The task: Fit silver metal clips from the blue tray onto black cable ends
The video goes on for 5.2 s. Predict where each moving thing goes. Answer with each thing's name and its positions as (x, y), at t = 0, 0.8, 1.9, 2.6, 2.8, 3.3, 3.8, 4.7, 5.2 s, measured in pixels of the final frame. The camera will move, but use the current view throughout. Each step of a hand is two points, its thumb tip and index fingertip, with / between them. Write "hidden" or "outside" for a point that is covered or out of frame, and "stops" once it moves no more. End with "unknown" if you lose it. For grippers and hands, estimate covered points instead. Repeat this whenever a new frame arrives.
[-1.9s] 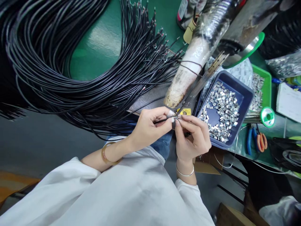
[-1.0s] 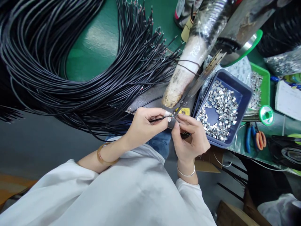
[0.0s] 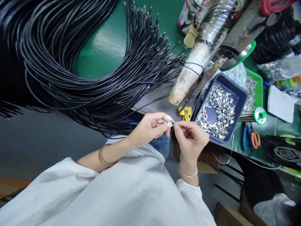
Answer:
black cable: (161, 124) (165, 115) (158, 143) hidden hidden hidden hidden hidden hidden
black cable: hidden hidden hidden (161, 137) (171, 169) (147, 119) (159, 118) (164, 124) (166, 128)
silver metal clip: (174, 123) (181, 115) (170, 147) hidden hidden hidden hidden hidden hidden
silver metal clip: hidden hidden hidden hidden hidden (217, 120) (214, 115) (182, 122) (181, 130)
left hand: (178, 126)/(172, 127) (179, 115)/(177, 117) (165, 146)/(165, 148) (162, 142)/(165, 143) (174, 185)/(179, 180) (157, 119)/(160, 117) (172, 122)/(172, 118) (181, 128)/(179, 127) (182, 135)/(178, 133)
right hand: (177, 125)/(178, 124) (181, 119)/(183, 121) (198, 124)/(201, 123) (217, 112)/(218, 115) (214, 114)/(215, 117) (218, 118)/(219, 121) (215, 115)/(216, 117) (183, 124)/(182, 123) (181, 128)/(180, 129)

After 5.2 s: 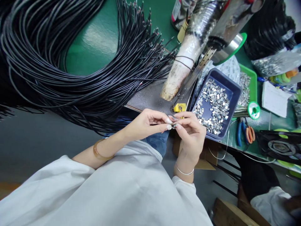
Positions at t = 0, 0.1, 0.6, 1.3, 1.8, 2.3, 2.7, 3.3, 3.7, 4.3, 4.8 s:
black cable: (158, 124) (157, 124) (157, 112) stops
silver metal clip: (174, 126) (172, 126) (175, 114) (174, 110) stops
left hand: (175, 130)/(171, 129) (173, 130)/(172, 129) (169, 116)/(168, 117) (170, 112)/(170, 113) (171, 111)/(171, 112) (169, 113)/(169, 116) (169, 112)/(173, 113) (170, 112)/(170, 114) (169, 110)/(170, 111) stops
right hand: (174, 124)/(173, 125) (173, 124)/(172, 125) (179, 122)/(180, 119) (173, 117)/(174, 119) (173, 116)/(173, 117) (173, 116)/(174, 117) (173, 114)/(174, 115) (171, 116)/(172, 117) (171, 115)/(172, 115) (172, 115)/(172, 113) (171, 116)/(171, 119)

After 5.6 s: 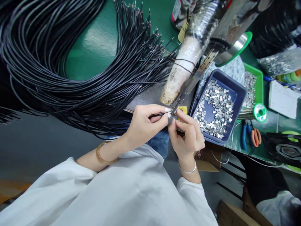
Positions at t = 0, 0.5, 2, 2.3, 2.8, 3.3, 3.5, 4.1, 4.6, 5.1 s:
black cable: (158, 115) (156, 117) (157, 115) (156, 116) (154, 120) (156, 126) (153, 124) (154, 121) (156, 116) (157, 116)
silver metal clip: (174, 112) (172, 114) (173, 113) (172, 115) (174, 115) (175, 120) (173, 118) (176, 117) stops
left hand: (168, 115)/(174, 115) (165, 117)/(172, 118) (168, 115)/(168, 120) (167, 116)/(169, 120) (167, 120)/(170, 121) (164, 124)/(171, 122) (162, 123)/(169, 119) (167, 120)/(170, 120) (172, 117)/(168, 118) (170, 117)/(168, 118)
right hand: (171, 121)/(172, 125) (170, 122)/(171, 126) (172, 118)/(172, 118) (170, 122)/(172, 122) (179, 123)/(181, 121) (180, 123)/(179, 123) (170, 125)/(171, 123) (189, 126)/(197, 121) (174, 120)/(176, 121) (174, 122)/(177, 125)

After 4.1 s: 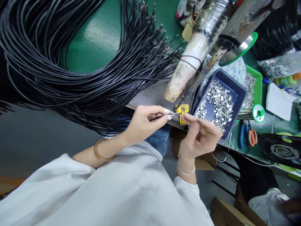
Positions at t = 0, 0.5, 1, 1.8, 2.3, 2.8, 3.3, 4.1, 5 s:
black cable: hidden hidden hidden hidden hidden (133, 93) (156, 163) (156, 122) (164, 119)
silver metal clip: hidden hidden hidden hidden hidden hidden hidden (211, 110) (175, 118)
left hand: (170, 117)/(173, 117) (175, 114)/(171, 115) (173, 113)/(171, 115) (173, 115)/(170, 117) (174, 116)/(169, 118) (142, 94)/(144, 92) (158, 171)/(160, 172) (168, 111)/(164, 120) (178, 125)/(170, 127)
right hand: (192, 123)/(200, 119) (176, 118)/(179, 118) (176, 119)/(180, 122) (174, 120)/(177, 122) (177, 118)/(178, 120) (208, 133)/(214, 133) (213, 116)/(215, 119) (214, 111)/(213, 114) (176, 121)/(174, 121)

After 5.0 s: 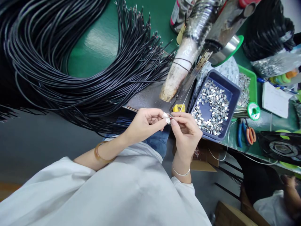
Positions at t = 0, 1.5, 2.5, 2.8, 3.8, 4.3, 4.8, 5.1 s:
black cable: (160, 118) (158, 119) (159, 112) (159, 111) (159, 109) (158, 112) (154, 117) (155, 116)
silver metal clip: (171, 117) (180, 116) (171, 115) (172, 111) (173, 110) (171, 113) (169, 120) (170, 115)
left hand: (174, 123)/(167, 126) (169, 121)/(165, 122) (168, 117)/(168, 117) (170, 113)/(169, 114) (170, 110)/(169, 113) (170, 116)/(167, 116) (169, 121)/(165, 121) (167, 119)/(165, 121)
right hand: (172, 120)/(170, 120) (187, 123)/(183, 120) (171, 121)/(172, 124) (172, 118)/(173, 120) (173, 117)/(172, 116) (175, 119)/(176, 120) (173, 121)/(173, 123) (172, 119)/(172, 119)

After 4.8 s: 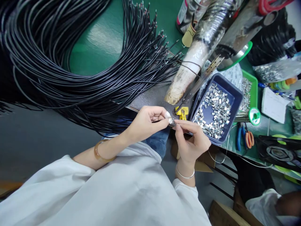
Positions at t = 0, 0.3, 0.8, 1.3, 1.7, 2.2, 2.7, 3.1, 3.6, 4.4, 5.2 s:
black cable: (158, 120) (159, 119) (159, 117) (161, 113) (160, 114) (158, 136) hidden hidden hidden hidden hidden
black cable: hidden hidden hidden hidden hidden hidden (134, 80) (120, 88) (77, 63) (162, 118) (162, 120)
silver metal clip: (173, 123) (174, 118) (175, 115) (177, 113) (176, 115) (170, 138) hidden hidden hidden hidden hidden
silver metal clip: hidden hidden hidden hidden hidden hidden hidden hidden (203, 109) (182, 121) (175, 120)
left hand: (174, 124)/(169, 125) (171, 122)/(170, 125) (171, 117)/(169, 122) (174, 115)/(173, 118) (173, 117)/(174, 119) (164, 139)/(164, 143) (136, 84)/(139, 77) (125, 92)/(131, 84) (95, 70)/(89, 65) (178, 125)/(171, 123) (172, 123)/(171, 125)
right hand: (177, 125)/(178, 127) (175, 122)/(176, 122) (175, 118)/(176, 118) (175, 117)/(177, 117) (173, 121)/(175, 122) (194, 126)/(198, 127) (202, 135)/(205, 133) (212, 118)/(214, 121) (204, 108)/(206, 110) (181, 124)/(181, 127) (177, 124)/(176, 122)

